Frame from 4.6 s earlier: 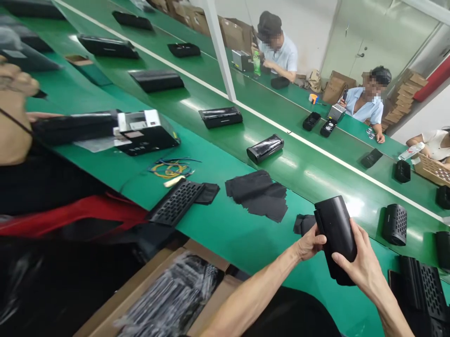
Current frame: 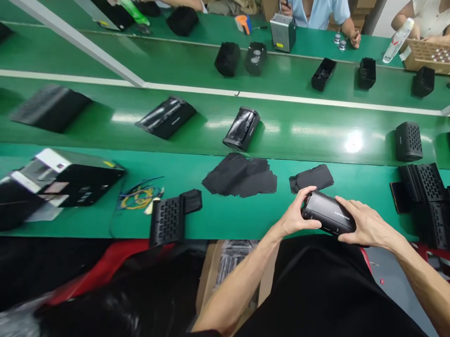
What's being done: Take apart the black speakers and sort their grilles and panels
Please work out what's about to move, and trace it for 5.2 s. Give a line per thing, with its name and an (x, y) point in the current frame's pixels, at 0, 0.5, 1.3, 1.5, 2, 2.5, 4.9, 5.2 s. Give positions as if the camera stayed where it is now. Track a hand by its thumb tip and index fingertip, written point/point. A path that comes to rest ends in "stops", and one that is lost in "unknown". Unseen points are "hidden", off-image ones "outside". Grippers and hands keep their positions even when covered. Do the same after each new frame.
black speaker body: (328, 213) (333, 225) (332, 219) (332, 221) (335, 223) (354, 214) hidden hidden
black perforated grille panel: (168, 221) (168, 221) (168, 221) (168, 221) (168, 221) (168, 221) (168, 221) (163, 229)
left hand: (322, 226)/(315, 187) (311, 233)/(309, 204) (308, 215)/(307, 206) (309, 207)/(309, 210) (314, 219)/(312, 207) (338, 195)/(335, 191) (167, 230)/(170, 243) (156, 240)/(161, 248)
right hand: (342, 236)/(337, 198) (352, 247)/(355, 218) (349, 227)/(347, 215) (346, 214)/(343, 219) (351, 216)/(349, 215) (371, 212)/(369, 208) unknown

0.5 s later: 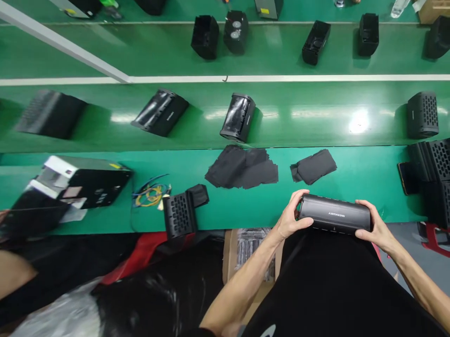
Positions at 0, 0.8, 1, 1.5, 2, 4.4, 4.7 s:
black speaker body: (335, 214) (334, 208) (334, 209) (338, 211) (357, 200) hidden hidden
black perforated grille panel: (180, 214) (180, 214) (180, 214) (180, 214) (180, 214) (178, 215) (174, 223)
left hand: (313, 222)/(310, 192) (310, 203)/(310, 194) (310, 196)/(311, 198) (316, 207)/(314, 194) (340, 181)/(337, 177) (179, 223)/(184, 234) (169, 232)/(175, 239)
right hand: (356, 232)/(358, 203) (352, 213)/(350, 200) (350, 199)/(347, 204) (355, 201)/(353, 200) (375, 196)/(374, 191) unknown

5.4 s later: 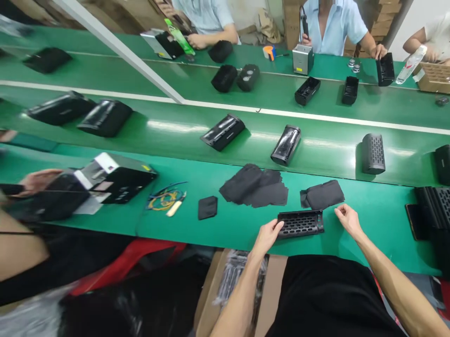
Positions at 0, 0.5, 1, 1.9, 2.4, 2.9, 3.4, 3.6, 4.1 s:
black perforated grille panel: (300, 224) (282, 225) (294, 218) (341, 223) (342, 224) (336, 222) (337, 221) (337, 219) (339, 217)
black mesh cloth sheet: (314, 198) (315, 197) (342, 208) (335, 225) (336, 227) (332, 226) (333, 225) stops
left hand: (284, 221)/(277, 230) (262, 225)/(259, 236) (288, 216)/(293, 217) (320, 219)/(315, 220) (321, 216)/(319, 218) (318, 219)/(317, 215) (321, 221)/(316, 214) stops
right hand: (332, 207)/(336, 213) (319, 197)/(321, 192) (343, 203)/(345, 212) (355, 221)/(355, 223) (356, 219)/(356, 225) (351, 220)/(354, 225) (352, 217)/(354, 224) (354, 217)/(353, 221) (358, 216)/(352, 217)

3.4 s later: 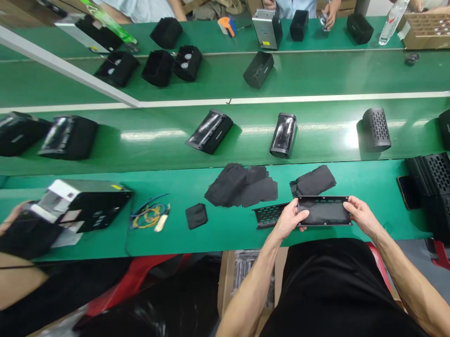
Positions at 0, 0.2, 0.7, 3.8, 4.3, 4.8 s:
black perforated grille panel: (324, 212) (324, 210) (325, 209) hidden hidden (298, 208)
black mesh cloth sheet: (324, 213) (324, 211) (325, 211) hidden hidden (299, 209)
smartphone: (409, 192) (409, 192) (409, 192) (409, 192) (398, 209) (390, 202)
right hand: (343, 202)/(347, 207) (345, 202)/(345, 205) (348, 200)/(343, 201) (361, 187)/(370, 181) (360, 202)/(367, 196) (391, 201)/(401, 202)

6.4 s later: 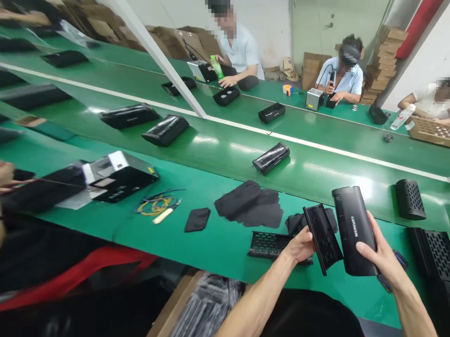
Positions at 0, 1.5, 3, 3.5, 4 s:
black speaker body: (354, 230) (340, 259) (352, 278) (351, 281) (341, 266)
left hand: (312, 236)/(322, 228) (314, 249)/(322, 217) (329, 268)/(320, 240) (325, 275)/(319, 246) unknown
right hand: (360, 240)/(365, 214) (356, 291)/(362, 256) (373, 313)/(366, 276) (370, 309)/(368, 279) (358, 293)/(357, 270)

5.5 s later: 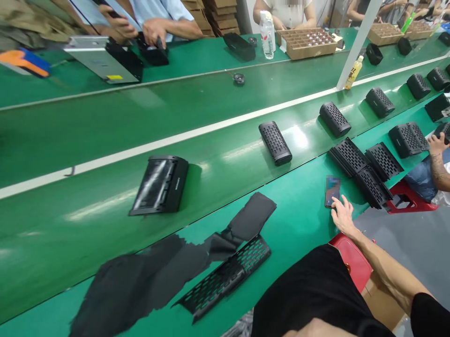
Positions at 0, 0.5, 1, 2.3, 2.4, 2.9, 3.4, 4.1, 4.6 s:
black perforated grille panel: (210, 290) (210, 290) (210, 290) (210, 290) (210, 290) (200, 315) (187, 311) (186, 315) (186, 315)
black perforated grille panel: (252, 255) (252, 255) (252, 255) (252, 255) (252, 255) (246, 267) (232, 271) (232, 271) (251, 269)
black mesh cloth sheet: (224, 245) (224, 245) (224, 245) (224, 245) (224, 245) (224, 245) (227, 247) (266, 249) (253, 259)
right hand: (334, 211)/(330, 209) (334, 205)/(339, 202) (330, 204)/(332, 201) (272, 232)/(276, 235) (265, 233)/(268, 235) (249, 238)/(253, 237) (230, 247)/(241, 250) (262, 252)/(263, 240) (265, 247)/(270, 246)

